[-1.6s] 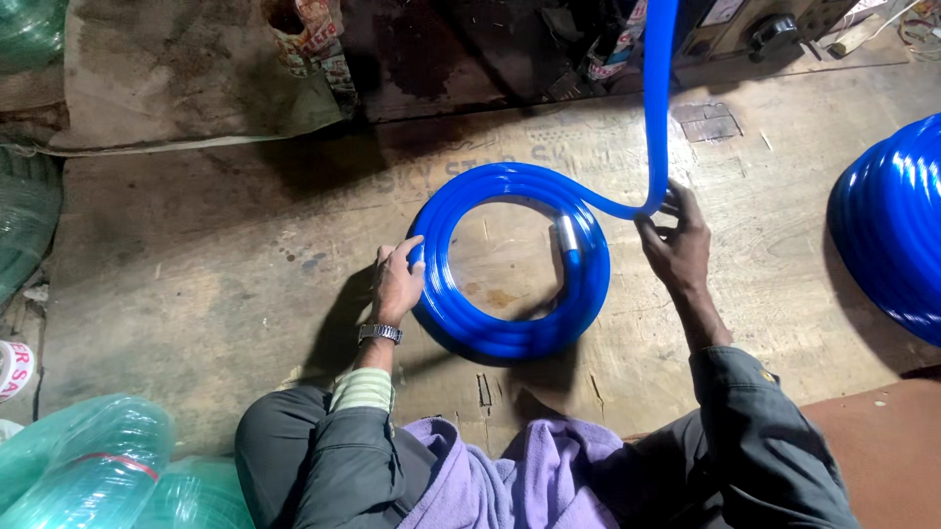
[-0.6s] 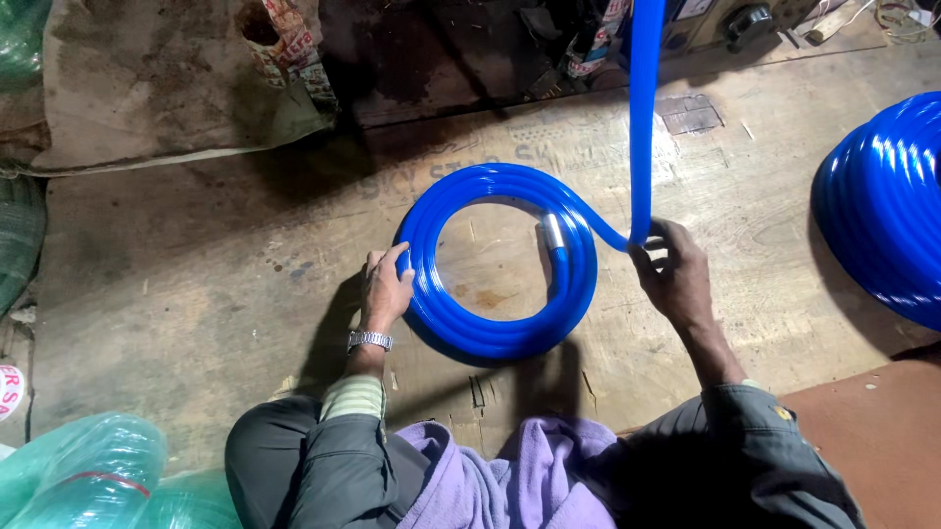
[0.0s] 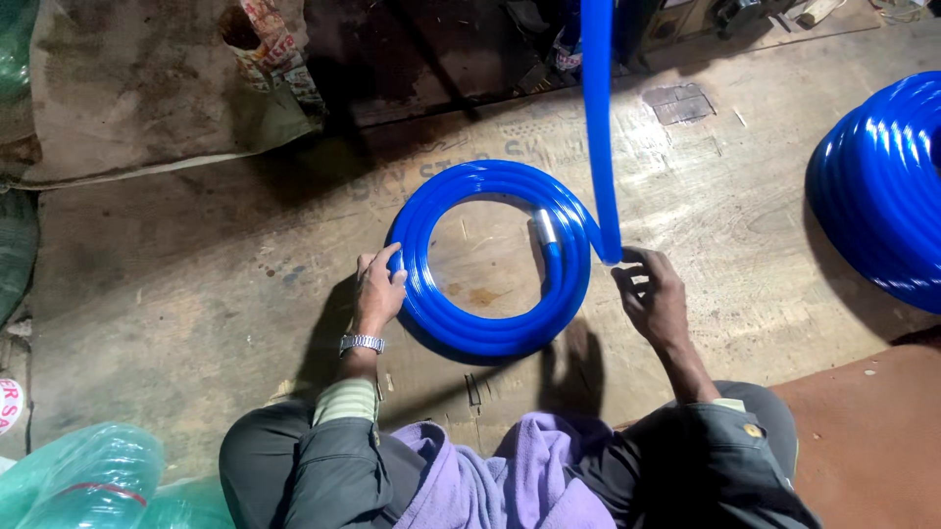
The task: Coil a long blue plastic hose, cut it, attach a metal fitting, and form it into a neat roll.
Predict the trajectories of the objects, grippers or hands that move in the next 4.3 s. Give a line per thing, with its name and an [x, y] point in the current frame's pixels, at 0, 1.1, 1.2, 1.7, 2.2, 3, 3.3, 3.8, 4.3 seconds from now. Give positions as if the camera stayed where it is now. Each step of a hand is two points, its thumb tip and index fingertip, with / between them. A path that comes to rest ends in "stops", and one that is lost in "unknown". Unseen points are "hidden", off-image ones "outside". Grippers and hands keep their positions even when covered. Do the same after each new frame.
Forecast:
long blue plastic hose with metal fitting: [488, 176] [495, 177] [498, 177] [506, 179] [528, 182] [519, 185] [508, 185] stops
left hand: [403, 274]/[397, 244] [400, 271]/[394, 247] [401, 268]/[394, 246] [490, 193]/[479, 160] [660, 280]/[636, 244] [517, 323]/[520, 323] [508, 317]/[516, 333] [507, 324]/[515, 350] [497, 323]/[509, 342]
right hand: [615, 270]/[620, 250] [591, 265]/[596, 274] [589, 269]/[598, 276] [579, 283]/[588, 273] [594, 271]/[615, 263] [626, 252]/[628, 235] [608, 259]/[619, 249] [584, 280]/[599, 268] [584, 284]/[599, 270]

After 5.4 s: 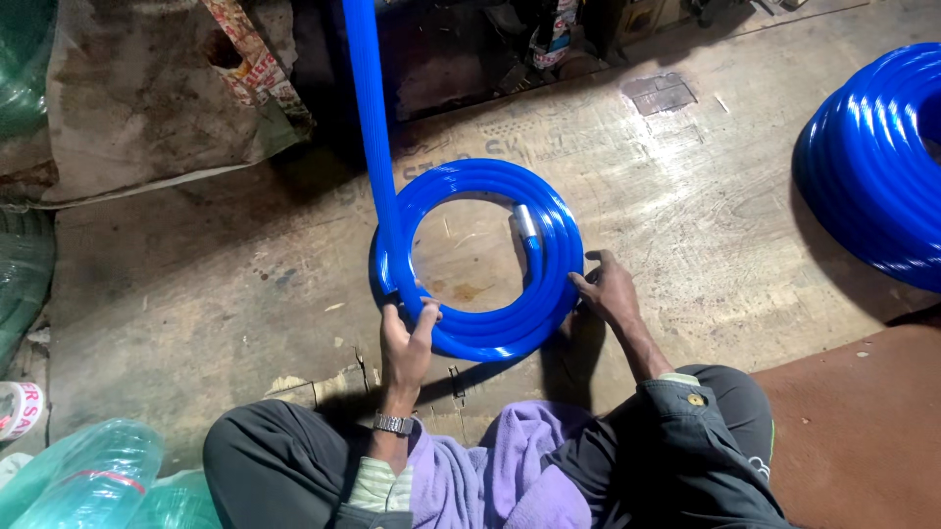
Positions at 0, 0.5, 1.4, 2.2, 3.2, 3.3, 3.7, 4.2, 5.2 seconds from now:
left hand: [433, 301]/[425, 298] [399, 280]/[363, 257] [369, 272]/[372, 269] [374, 272]/[372, 267] [378, 266]/[351, 253] [376, 264]/[352, 252] [374, 267]/[356, 254] [374, 268]/[353, 252] [374, 265]/[357, 245]
right hand: [568, 278]/[584, 261] [536, 335]/[532, 321] [518, 359]/[507, 339] [502, 363]/[501, 349] [481, 368]/[460, 350] stops

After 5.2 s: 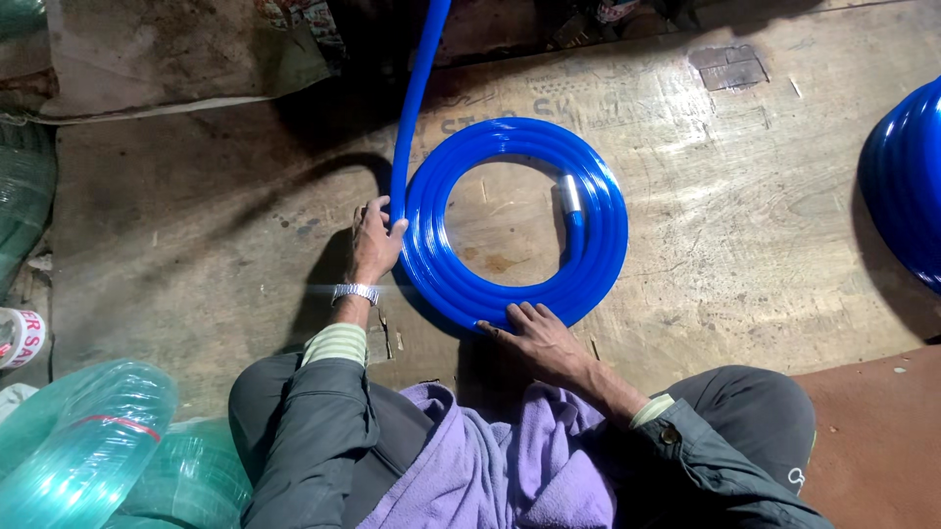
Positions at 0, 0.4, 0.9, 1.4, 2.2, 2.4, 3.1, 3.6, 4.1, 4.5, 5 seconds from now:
long blue plastic hose with metal fitting: [512, 137] [510, 138] [495, 139] [490, 141] [489, 142] [491, 142] [500, 137] stops
left hand: [404, 222]/[387, 198] [403, 219]/[389, 198] [400, 217]/[397, 192] stops
right hand: [510, 343]/[482, 323] [516, 350]/[485, 323] [492, 162]/[497, 134] outside [615, 3]/outside [602, 34]/[615, 16] [599, 70]/[617, 56] [616, 84]/[625, 68] [620, 99]/[624, 79] [611, 115]/[625, 93] [636, 61]/[652, 56]

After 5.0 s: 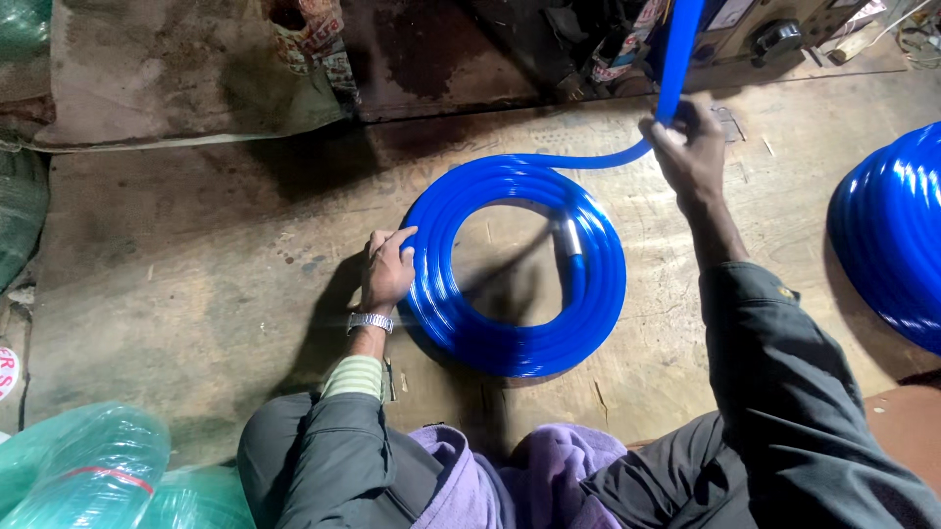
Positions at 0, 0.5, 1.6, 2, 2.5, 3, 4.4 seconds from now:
long blue plastic hose with metal fitting: [513, 181] [515, 179] [522, 178] [522, 177] [524, 178] [536, 180] [587, 199]
left hand: [407, 251]/[413, 228] [410, 252]/[415, 230] [412, 255]/[416, 231] [410, 254]/[414, 229] [405, 253]/[407, 227] [432, 234]/[434, 219] [663, 225]/[655, 202]
right hand: [645, 120]/[659, 115] [667, 121]/[678, 104] [684, 204]/[699, 189] [665, 225]/[684, 210] [653, 249]/[679, 241] [638, 273]/[659, 265] [638, 303]/[638, 271]

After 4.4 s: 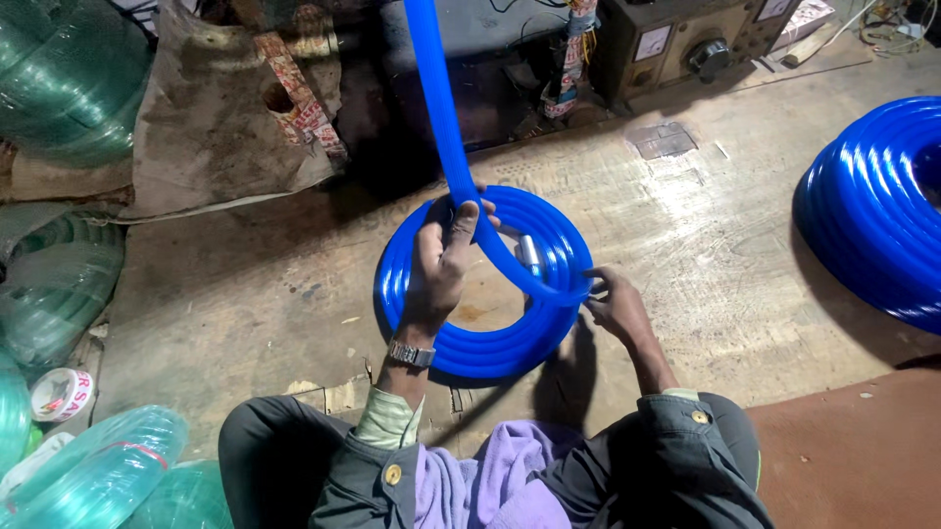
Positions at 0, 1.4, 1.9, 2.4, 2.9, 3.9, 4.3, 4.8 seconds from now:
long blue plastic hose with metal fitting: [488, 206] [478, 207] [480, 206] [481, 208] [479, 207] [472, 204] stops
left hand: [468, 202]/[484, 191] [466, 285]/[493, 271] [468, 296]/[496, 290] [467, 309]/[494, 307] [469, 311]/[493, 320] [443, 280]/[435, 271] [399, 277]/[398, 265] [384, 304]/[391, 292]
right hand: [585, 302]/[583, 273] [589, 268]/[607, 265] [588, 290]/[603, 283] [582, 299]/[598, 290] [579, 305]/[596, 287] [495, 381]/[499, 360] [512, 388]/[509, 362] [548, 388]/[536, 361]

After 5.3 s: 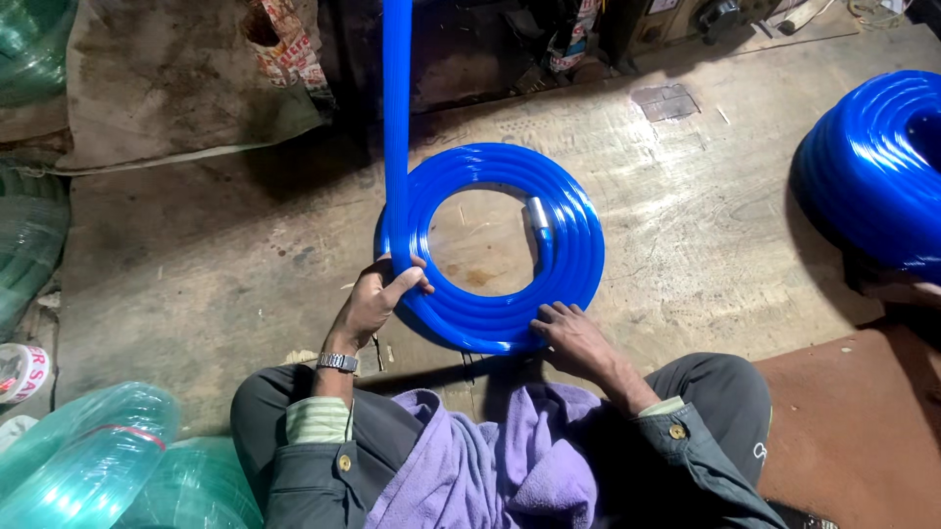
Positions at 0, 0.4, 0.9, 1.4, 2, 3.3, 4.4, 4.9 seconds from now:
left hand: [421, 271]/[424, 267] [422, 279]/[430, 283] [419, 284]/[426, 292] [416, 287]/[414, 282] [394, 255]/[369, 259] [380, 246]/[355, 230] [383, 252]/[364, 233] [380, 256]/[361, 237]
right hand: [545, 355]/[536, 333] [538, 354]/[531, 335] [530, 356]/[527, 338] [515, 361]/[508, 347] [504, 364]/[495, 350] [458, 355]/[439, 339] [438, 351]/[414, 325] [443, 353]/[415, 328]

